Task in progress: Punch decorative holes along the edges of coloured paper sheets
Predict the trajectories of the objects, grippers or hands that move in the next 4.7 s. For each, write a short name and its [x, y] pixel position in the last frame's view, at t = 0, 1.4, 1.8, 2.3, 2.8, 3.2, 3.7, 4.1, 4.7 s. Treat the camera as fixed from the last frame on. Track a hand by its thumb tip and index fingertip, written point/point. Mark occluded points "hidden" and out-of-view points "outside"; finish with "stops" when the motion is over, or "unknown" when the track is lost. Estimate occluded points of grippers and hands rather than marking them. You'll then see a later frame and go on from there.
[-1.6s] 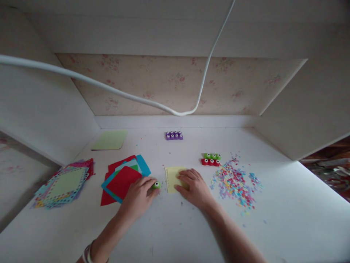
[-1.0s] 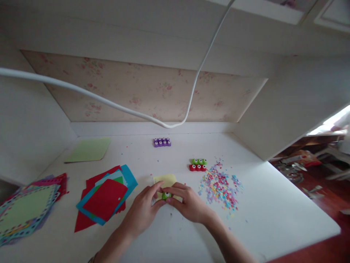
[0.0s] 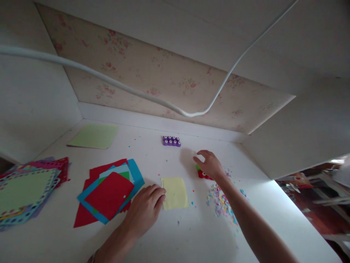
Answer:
yellow paper sheet: [174, 192] [175, 191] [185, 185] [182, 186] [180, 187] [179, 186] [174, 184] stops
purple craft punch: [179, 144] [159, 192] [161, 192] [163, 193] [164, 195] [165, 196] [167, 197] [168, 194] [167, 194]
left hand: [164, 196]/[167, 196] [160, 195]/[165, 188] [162, 195]/[165, 188] [162, 197]/[166, 189] [163, 198]/[167, 189] [165, 200]/[168, 189] [166, 199]/[168, 191] stops
right hand: [194, 157]/[195, 155] [180, 191]/[179, 179] [188, 186]/[190, 175] [188, 184]/[192, 171] [185, 185]/[189, 173] [183, 188]/[186, 173] [179, 195]/[176, 187] stops

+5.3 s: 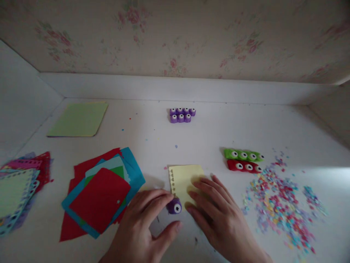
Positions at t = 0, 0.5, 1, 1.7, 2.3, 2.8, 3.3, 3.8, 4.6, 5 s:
yellow paper sheet: [188, 183] [188, 183] [188, 183] [188, 183] [188, 183] [188, 183] [188, 183] [190, 186] [200, 183] [195, 189]
purple craft punch: [175, 207] [177, 206] [161, 211] [194, 242] [256, 149] stops
purple craft punch: [188, 118] [188, 118] [188, 118] [188, 118] [188, 118] [188, 118] [188, 125] [167, 204] [167, 198] [166, 197]
left hand: [175, 217]/[175, 197] [176, 201]/[174, 207] [161, 206]/[162, 205] [183, 232]/[180, 205] [170, 217]/[175, 210] [170, 221]/[178, 218] [164, 221]/[176, 217] [166, 211]/[168, 191] [167, 209]/[168, 195] [164, 205]/[166, 195]
right hand: [193, 208]/[189, 195] [193, 211]/[188, 198] [192, 216]/[189, 203] [209, 259]/[192, 242] [257, 145]/[259, 146] [203, 128]/[200, 120] [188, 130]/[186, 126] [181, 211]/[174, 187] [208, 197]/[206, 179] [204, 224]/[195, 204]

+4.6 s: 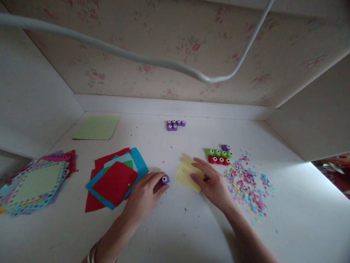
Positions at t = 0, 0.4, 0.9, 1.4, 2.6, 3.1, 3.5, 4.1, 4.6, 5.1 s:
yellow paper sheet: [189, 173] [186, 176] [186, 176] [187, 177] [185, 183] [181, 184] stops
left hand: [166, 185]/[166, 176] [164, 182]/[165, 175] [164, 181]/[164, 173] [164, 181]/[163, 174] [165, 182]/[167, 175] [165, 182]/[166, 174] [165, 182]/[166, 175] [165, 182]/[166, 174] [168, 174]/[167, 178] [164, 174]/[163, 179]
right hand: [193, 175]/[191, 165] [190, 192]/[185, 180] [189, 190]/[185, 181] [189, 193]/[185, 182] [186, 203]/[180, 193] [187, 190]/[180, 182] [187, 192]/[180, 184] [186, 192]/[180, 184] [186, 191]/[180, 185] [186, 195]/[180, 187]

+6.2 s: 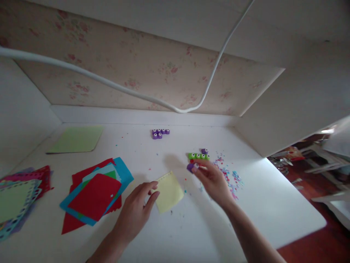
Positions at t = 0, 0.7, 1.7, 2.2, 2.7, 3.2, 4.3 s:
purple craft punch: [192, 167] hidden [201, 151] stops
purple craft punch: [160, 136] [160, 136] [154, 178] [151, 185] [152, 185] [152, 186] [154, 189]
left hand: [157, 192]/[158, 184] [153, 195]/[158, 194] [147, 189]/[149, 179] [150, 188]/[152, 180] [151, 188]/[153, 179] [150, 188]/[152, 179] [151, 191]/[154, 182]
right hand: [193, 169]/[191, 163] [197, 147]/[199, 145] [152, 177]/[146, 167] [172, 178]/[171, 172] [175, 177]/[173, 174] [172, 177]/[174, 172] [169, 191]/[164, 183]

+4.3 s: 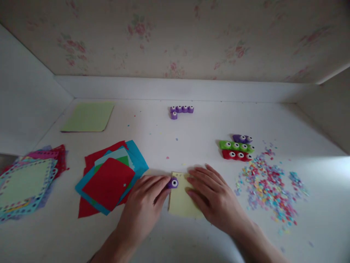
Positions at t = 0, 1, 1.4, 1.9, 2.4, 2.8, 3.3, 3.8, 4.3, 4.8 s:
purple craft punch: [173, 183] [174, 178] [175, 178] [176, 181] [156, 182] [175, 200] [242, 137] [232, 137] stops
purple craft punch: [174, 115] [174, 115] [174, 115] [174, 115] [174, 115] [174, 115] [174, 115] [174, 115] [173, 114] [162, 174]
left hand: [169, 189]/[173, 179] [168, 188]/[173, 177] [173, 187]/[173, 173] [172, 177]/[172, 184] [154, 182]/[156, 177] [171, 202]/[172, 181] [167, 196]/[170, 185] [163, 192]/[168, 186] [149, 188]/[164, 181] [157, 184]/[159, 171]
right hand: [192, 192]/[186, 180] [193, 189]/[185, 180] [193, 189]/[186, 180] [193, 191]/[187, 182] [192, 194]/[188, 185] [190, 210]/[179, 193] [245, 139]/[240, 137] [234, 133]/[233, 133] [169, 116]/[169, 113] [161, 179]/[151, 168]

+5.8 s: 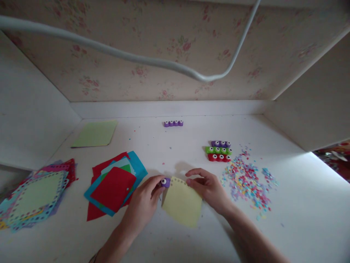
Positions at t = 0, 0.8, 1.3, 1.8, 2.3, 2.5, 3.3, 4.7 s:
yellow paper sheet: [183, 202] [186, 199] [187, 198] [187, 199] [190, 201] [190, 200] [190, 201] [184, 199]
purple craft punch: [165, 182] [166, 183] [167, 184] [168, 186] [169, 187] [169, 187] [169, 186] [172, 190]
left hand: [161, 186]/[165, 178] [162, 187]/[165, 178] [163, 189]/[166, 179] [164, 189]/[168, 180] [165, 190]/[170, 182] [165, 190]/[171, 182] [165, 190]/[170, 181] [169, 194]/[172, 184]
right hand: [187, 180]/[186, 177] [188, 180]/[188, 178] [188, 179]/[188, 177] [188, 178]/[189, 178] [189, 179]/[190, 179] [189, 179]/[190, 179] [190, 179]/[190, 179] [184, 193]/[179, 183]

